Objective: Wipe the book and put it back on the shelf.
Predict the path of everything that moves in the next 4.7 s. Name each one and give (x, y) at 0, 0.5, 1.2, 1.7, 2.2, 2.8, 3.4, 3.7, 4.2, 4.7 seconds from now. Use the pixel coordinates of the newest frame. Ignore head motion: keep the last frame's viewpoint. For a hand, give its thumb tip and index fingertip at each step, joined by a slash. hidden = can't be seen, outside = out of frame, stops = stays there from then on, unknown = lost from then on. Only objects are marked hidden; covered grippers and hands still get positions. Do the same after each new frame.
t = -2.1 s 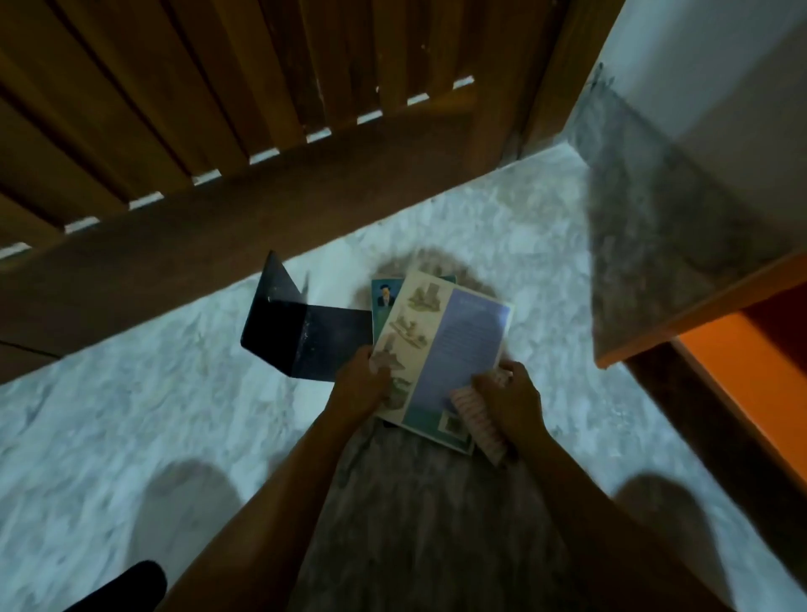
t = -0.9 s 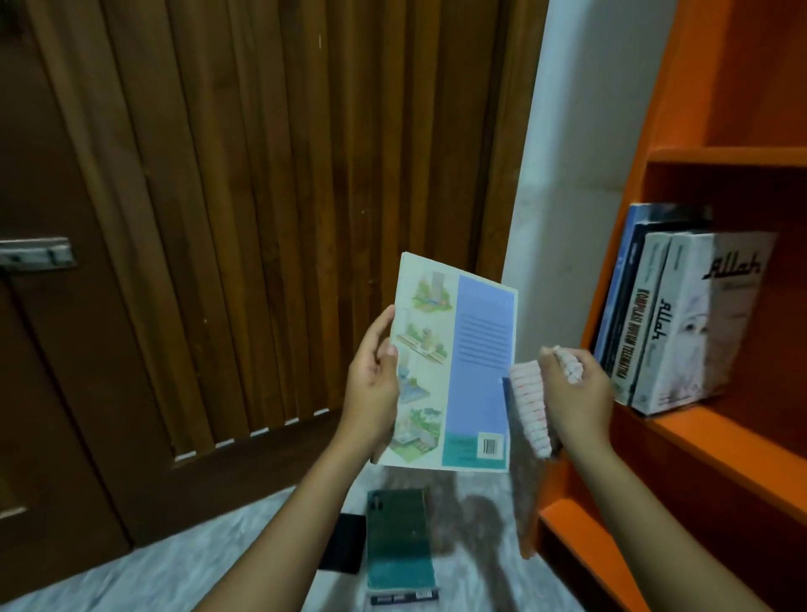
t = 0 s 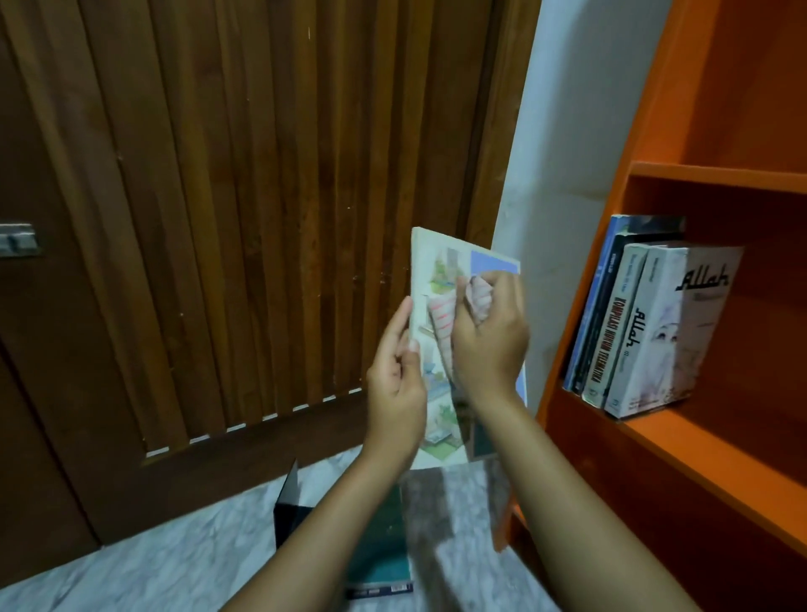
lavender 'kolam hias' garden book: (462, 353) (436, 316) (439, 323) (419, 335) (410, 360) (447, 411) (464, 407) (461, 412) (442, 388) (442, 377)
white and pink checked cloth: (454, 315) (490, 354) (500, 416) (483, 406) (437, 431) (468, 338) (540, 311) (515, 336) (519, 371) (508, 395)
left hand: (416, 336)/(413, 295) (392, 309)/(377, 273) (380, 304)/(378, 269) (381, 330)/(365, 287) (393, 314)/(344, 275) (392, 308)/(391, 277) (399, 303)/(416, 277) (400, 305)/(422, 288) (373, 301)/(393, 288) (367, 295)/(389, 286)
right hand: (465, 284)/(472, 292) (503, 324)/(504, 334) (486, 367)/(488, 352) (479, 357)/(482, 344) (429, 426)/(435, 398) (490, 283)/(487, 296) (558, 274)/(558, 286) (524, 300)/(525, 309) (532, 337)/(534, 348) (519, 367)/(521, 377)

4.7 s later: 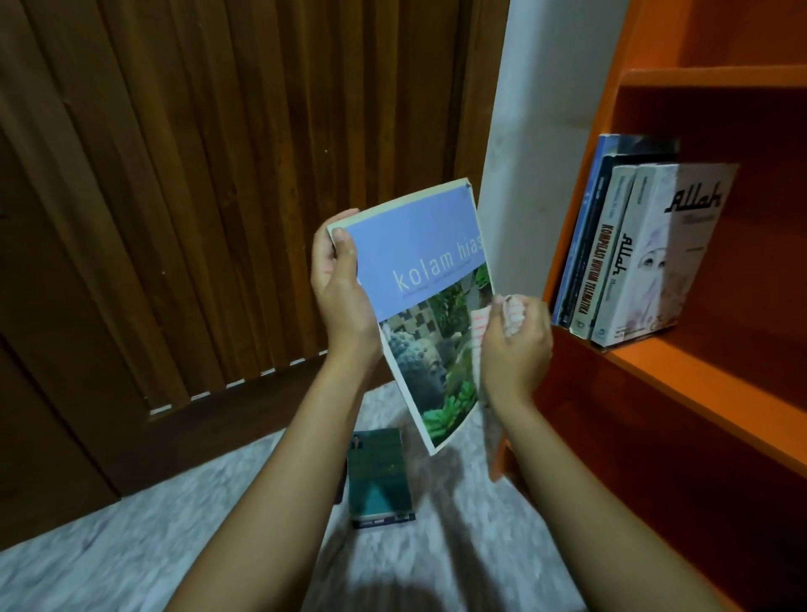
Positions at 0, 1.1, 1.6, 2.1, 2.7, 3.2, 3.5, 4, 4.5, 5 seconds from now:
lavender 'kolam hias' garden book: (422, 310) (452, 325) (468, 349) (446, 360) (604, 292) (689, 282) (691, 273) (673, 265) (669, 262) (666, 257)
white and pink checked cloth: (492, 328) (420, 348) (420, 318) (474, 302) (677, 302) (734, 300) (736, 288) (700, 280) (702, 251) (680, 210)
left hand: (340, 230)/(362, 219) (372, 249)/(390, 239) (395, 267)/(411, 253) (379, 271)/(397, 261) (546, 176)/(575, 176) (677, 191)/(676, 151) (670, 188)/(659, 149) (654, 183)/(634, 151) (653, 183)/(639, 148) (644, 174)/(633, 141)
right hand: (502, 299)/(505, 310) (425, 330)/(426, 323) (421, 295)/(431, 296) (483, 259)/(487, 268) (670, 237)/(666, 243) (754, 248)/(755, 244) (749, 233)/(752, 231) (712, 232)/(716, 222) (730, 205)/(736, 208) (714, 150)/(713, 158)

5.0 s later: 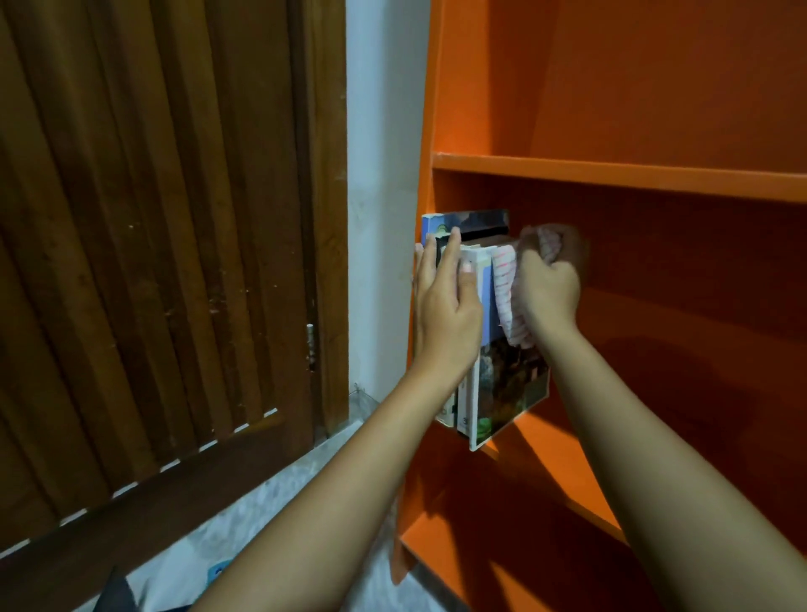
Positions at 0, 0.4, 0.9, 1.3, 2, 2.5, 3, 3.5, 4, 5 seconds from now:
teal 'Arbitrase Online' book: (217, 572) (217, 572) (217, 572) outside outside (225, 553) (283, 529) (251, 461) (201, 454) (184, 477)
white and pink checked cloth: (513, 288) (325, 345) (269, 600) outside outside (272, 582) (249, 447) (271, 441) (295, 489) (261, 548)
left hand: (467, 260)/(453, 224) (268, 347)/(271, 318) (187, 584)/(197, 585) outside outside/(215, 597) (182, 560)/(190, 528) (240, 506)/(234, 466) (202, 470)/(194, 422) (160, 465)/(143, 424) (116, 485)/(118, 447)
right hand: (530, 231)/(532, 237) (324, 298)/(336, 298) (269, 578)/(268, 583) (275, 608)/(276, 605) (272, 610)/(285, 606) (281, 553)/(289, 524) (249, 407)/(254, 371) (276, 412)/(274, 381) (305, 470)/(303, 441) (258, 493)/(251, 478)

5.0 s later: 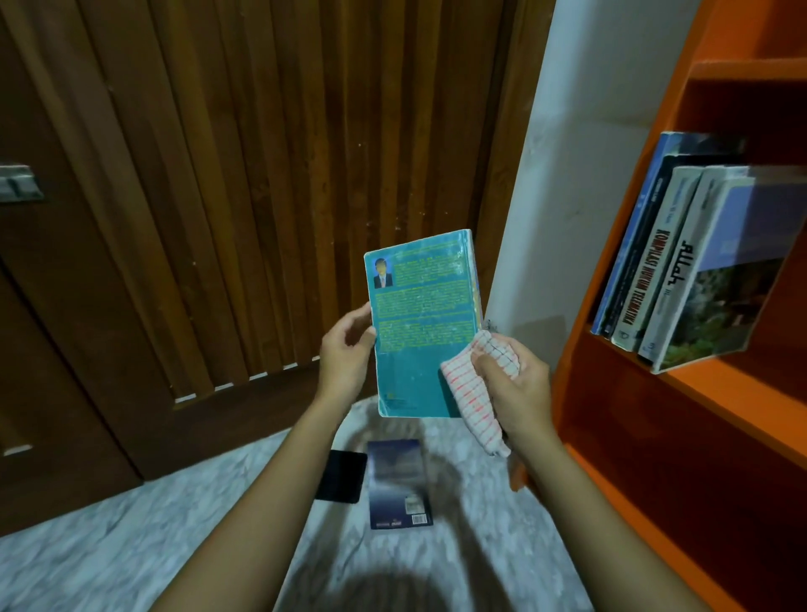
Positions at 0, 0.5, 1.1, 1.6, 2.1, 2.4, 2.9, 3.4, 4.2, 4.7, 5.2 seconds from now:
teal 'Arbitrase Online' book: (425, 328) (421, 357) (409, 324) (443, 337) (437, 323) (413, 314) (501, 312) (717, 319) (715, 294) (725, 292) (732, 293)
white and pink checked cloth: (477, 391) (456, 412) (426, 419) (479, 267) (493, 336) (481, 355) (583, 369) outside (756, 331) (777, 335) (663, 322)
left hand: (373, 327)/(372, 303) (425, 296)/(390, 265) (374, 292)/(357, 261) (381, 275)/(372, 244) (386, 264)/(377, 238) (362, 262)/(353, 240) (475, 247)/(468, 218) (751, 250)/(704, 210) (733, 276)/(708, 214) (736, 279)/(716, 207) (581, 277)/(568, 239)
right hand: (474, 354)/(475, 339) (448, 399)/(447, 377) (419, 385)/(416, 367) (489, 233)/(496, 225) (497, 306)/(500, 302) (492, 327)/(494, 318) (577, 327)/(577, 303) outside (765, 305)/(781, 279) (799, 324)/outside (669, 285)/(680, 270)

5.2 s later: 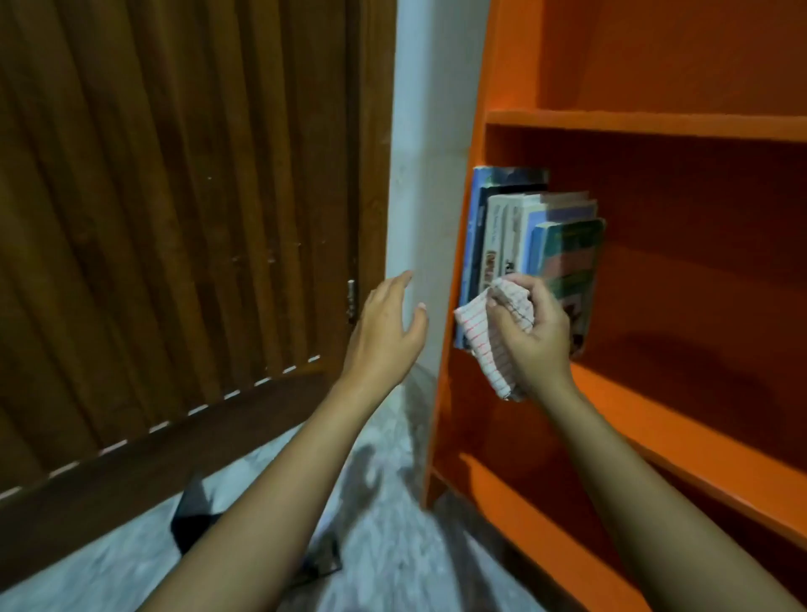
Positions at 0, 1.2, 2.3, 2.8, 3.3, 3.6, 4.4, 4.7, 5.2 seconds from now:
blue 'Sang Pemimpi' paperback: (319, 559) (301, 531) (311, 401) (343, 378) (322, 350) (305, 331) (321, 322) (312, 339) (290, 356)
white and pink checked cloth: (492, 334) (329, 570) (369, 452) (327, 290) (391, 325) (377, 358) (380, 410) (370, 415) (334, 427)
left hand: (423, 300)/(410, 265) (280, 564)/(267, 554) (274, 405)/(262, 379) (314, 368)/(302, 325) (297, 347)/(272, 305) (283, 334)/(259, 301) (264, 322)/(253, 282) (268, 334)/(237, 296) (299, 316)/(233, 282)
right hand: (493, 301)/(498, 286) (325, 541)/(336, 542) (360, 429)/(356, 426) (324, 249)/(332, 239) (397, 298)/(411, 290) (379, 338)/(390, 327) (370, 366)/(371, 351) (366, 370)/(364, 364) (319, 422)/(328, 397)

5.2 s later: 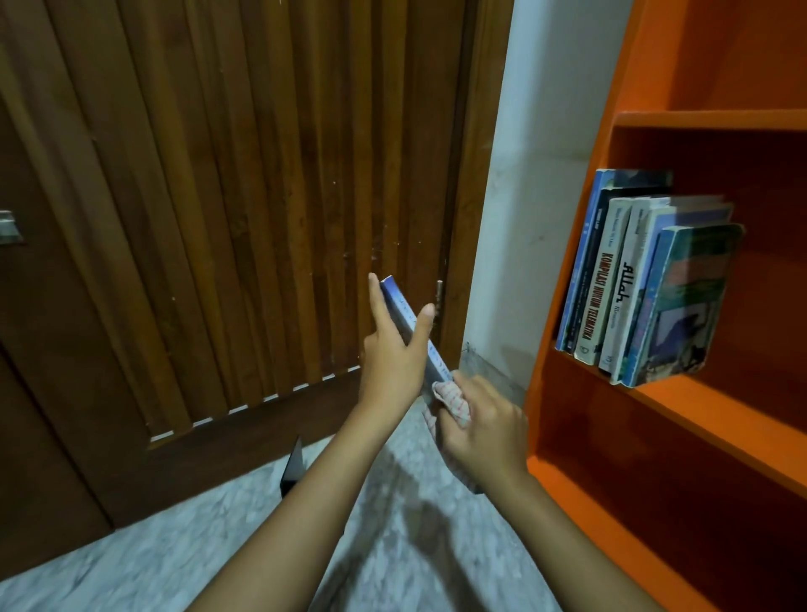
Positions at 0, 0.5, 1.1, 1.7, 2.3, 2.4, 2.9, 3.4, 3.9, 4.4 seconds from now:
blue 'Sang Pemimpi' paperback: (419, 338) (409, 362) (440, 367) (418, 361) (369, 349) (364, 344) (514, 316) (704, 324) (704, 303) (705, 300)
white and pink checked cloth: (450, 406) (467, 380) (485, 289) (446, 360) (419, 406) (402, 423) (559, 347) (731, 365) (714, 342) (718, 345)
left hand: (427, 304)/(371, 272) (369, 297)/(360, 269) (401, 298)/(401, 262) (363, 302)/(365, 284) (300, 328)/(299, 316) (294, 323)/(293, 310) (463, 245)/(457, 212) (700, 299)/(649, 241) (695, 299)/(671, 241) (688, 297)/(650, 240)
right hand: (439, 399)/(442, 380) (479, 350)/(470, 344) (491, 255)/(496, 257) (447, 331)/(453, 326) (415, 387)/(414, 379) (397, 406)/(396, 399) (545, 298)/(560, 270) (743, 319)/(755, 298) (718, 309)/(744, 281) (728, 306)/(747, 291)

